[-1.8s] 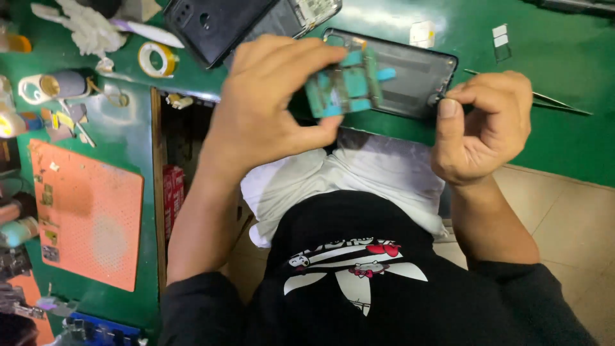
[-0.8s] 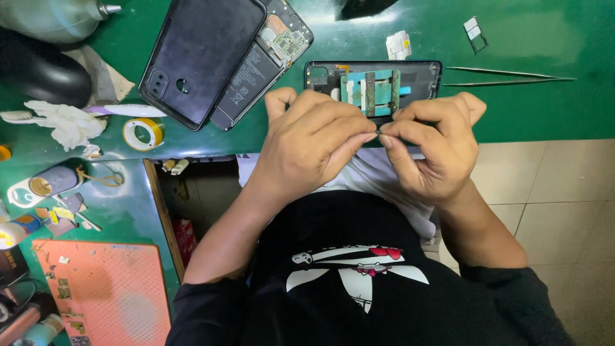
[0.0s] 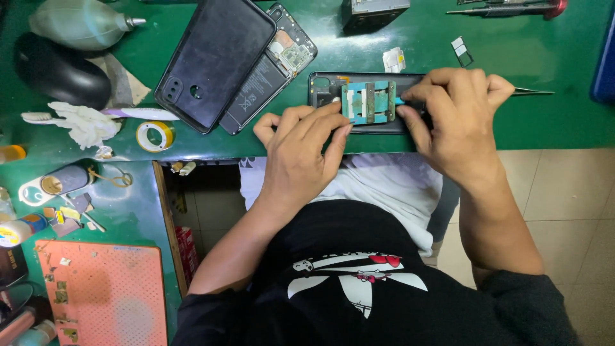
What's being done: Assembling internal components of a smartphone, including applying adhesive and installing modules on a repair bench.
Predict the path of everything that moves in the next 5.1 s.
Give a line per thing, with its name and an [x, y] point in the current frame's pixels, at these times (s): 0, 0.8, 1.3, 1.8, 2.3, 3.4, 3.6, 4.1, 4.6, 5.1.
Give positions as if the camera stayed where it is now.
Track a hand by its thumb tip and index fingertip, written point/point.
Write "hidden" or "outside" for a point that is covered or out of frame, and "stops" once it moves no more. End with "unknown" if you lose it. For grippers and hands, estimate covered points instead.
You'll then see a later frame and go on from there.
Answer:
teal circuit board clamp: [369, 103] [379, 101] [372, 84] [368, 81] stops
tiny thin phone component: [350, 123] [373, 112] stops
left hand: [346, 123]/[346, 123] [365, 110]/[362, 114] [353, 92]/[355, 94] [356, 109]/[360, 108] [356, 109]/[359, 116] [362, 108]/[363, 119] stops
right hand: [402, 100]/[407, 90] [401, 127]/[407, 122] [385, 113]/[399, 108] [386, 112]/[402, 100] [393, 105]/[398, 104] [388, 106]/[400, 97] stops

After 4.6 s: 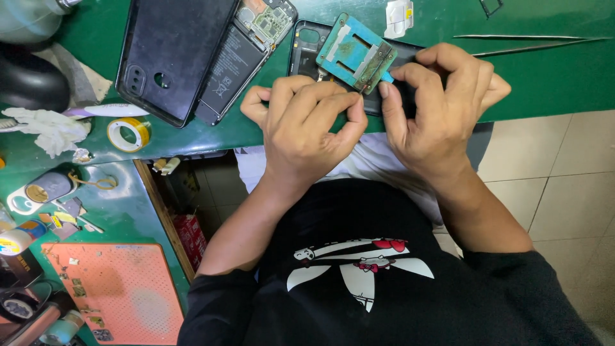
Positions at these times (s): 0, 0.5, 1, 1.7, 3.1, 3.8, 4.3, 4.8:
left hand: [350, 88]/[353, 106] [351, 90]/[354, 101] [351, 90]/[353, 101] [349, 89]/[354, 98] [349, 94]/[362, 94] [356, 91]/[363, 92] [355, 92]/[363, 90] [359, 99]/[344, 100]

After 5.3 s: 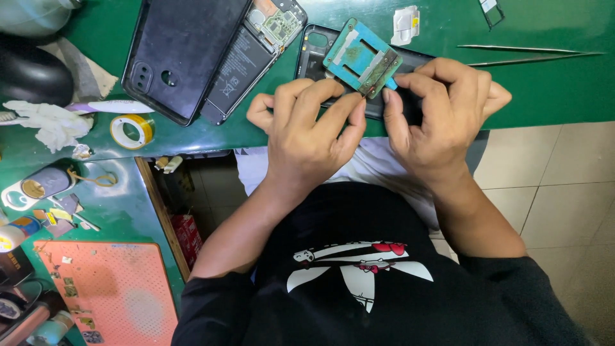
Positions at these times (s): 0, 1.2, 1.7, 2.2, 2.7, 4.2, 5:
tiny thin phone component: [366, 95] [388, 139] [360, 148] [350, 134] [378, 123] [408, 75] [400, 80]
left hand: [358, 93]/[354, 104] [384, 152]/[374, 128] [336, 156]/[327, 157] [344, 144]/[346, 121] [371, 136]/[360, 106] [393, 103]/[380, 65] [391, 76]/[388, 86]
right hand: [390, 86]/[402, 80] [400, 139]/[401, 136] [397, 94]/[411, 86] [388, 88]/[401, 88] [388, 120]/[387, 118] [424, 62]/[420, 76] [415, 67]/[411, 81]

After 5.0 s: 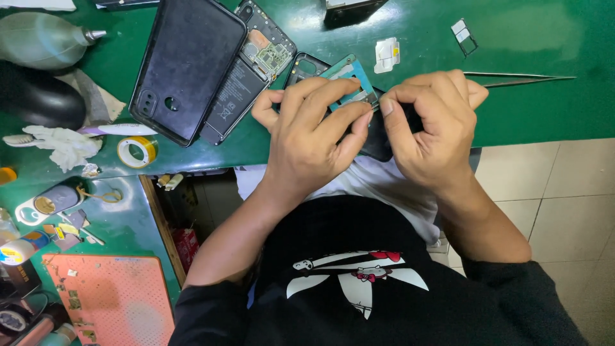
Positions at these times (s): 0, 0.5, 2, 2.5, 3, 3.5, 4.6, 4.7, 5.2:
teal circuit board clamp: [348, 85] [351, 90] [351, 104] [341, 114] [319, 164] [355, 156] [332, 117] stops
phone back cover with orange flex cable: [350, 106] [350, 106] [357, 115] [363, 129] [363, 129] [416, 122] [467, 87] stops
tiny thin phone component: [377, 107] hidden [401, 125] [413, 134] [425, 143] [437, 152] [373, 159] [369, 158] [350, 167]
metal tweezers: [519, 78] [519, 78] [519, 78] [519, 78] [499, 75] [532, 27] stops
left hand: [366, 104]/[364, 112] [350, 105]/[348, 107] [381, 125]/[358, 94] [369, 133]/[320, 67] [343, 194]/[300, 114] [368, 192]/[347, 113] [338, 144]/[325, 95] [340, 156]/[331, 113] [340, 168]/[324, 125]
right hand: [389, 95]/[386, 107] [356, 126]/[377, 121] [414, 120]/[416, 126] [392, 172]/[394, 170] [503, 104]/[501, 105] [463, 143]/[461, 139] [389, 156]/[390, 157] [383, 157]/[386, 158] [360, 169]/[366, 156]

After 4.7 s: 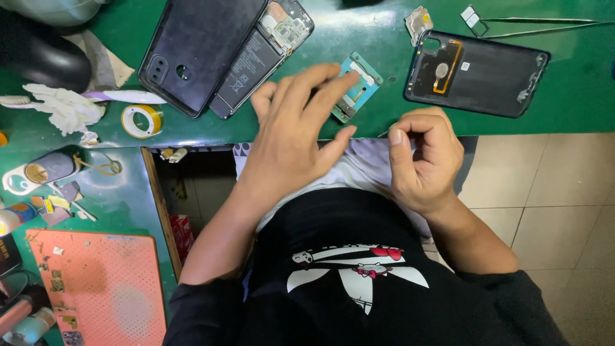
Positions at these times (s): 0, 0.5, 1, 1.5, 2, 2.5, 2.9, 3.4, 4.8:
tiny thin phone component: [383, 133] [368, 136] [359, 125] [345, 117] [346, 117] [346, 115] [345, 115] [346, 114] hidden
left hand: [355, 130]/[352, 81] [357, 137]/[345, 92] [330, 132]/[319, 110] [324, 121]/[318, 114] [324, 121]/[315, 112] [324, 116]/[321, 116] [321, 117]/[319, 113] [322, 117]/[318, 113] [323, 125]/[313, 115]
right hand: [399, 130]/[400, 133] [376, 141]/[382, 129] [368, 127]/[371, 130] [353, 119]/[357, 127] [351, 118]/[355, 125] [351, 118]/[355, 124] [348, 122]/[353, 121] [349, 120]/[353, 121] [390, 145]/[406, 118]

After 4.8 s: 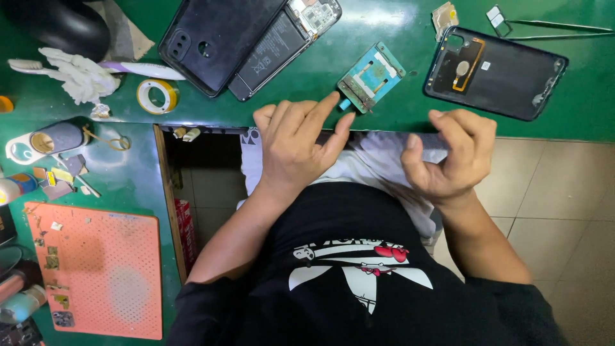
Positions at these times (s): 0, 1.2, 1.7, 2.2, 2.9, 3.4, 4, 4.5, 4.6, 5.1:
metal tweezers: [557, 30] [557, 30] [557, 30] [557, 30] [557, 30] [557, 30] [545, 20] [571, 118] [582, 161] [518, 155]
green paste syringe: hidden hidden hidden hidden [399, 209] [360, 189] [335, 164] [343, 156] [365, 155] [407, 198]
small green syringe cap: hidden hidden hidden hidden [449, 217] outside outside [593, 99] [593, 99] hidden
left hand: [348, 110]/[339, 99] [327, 97]/[315, 120] [308, 80]/[300, 125] [321, 112]/[302, 116] [412, 220]/[415, 204] [357, 196]/[380, 183] [354, 178]/[350, 153] [340, 172]/[334, 140] [351, 164]/[351, 139] [397, 225]/[381, 190]
right hand: [412, 136]/[431, 110] outside unknown

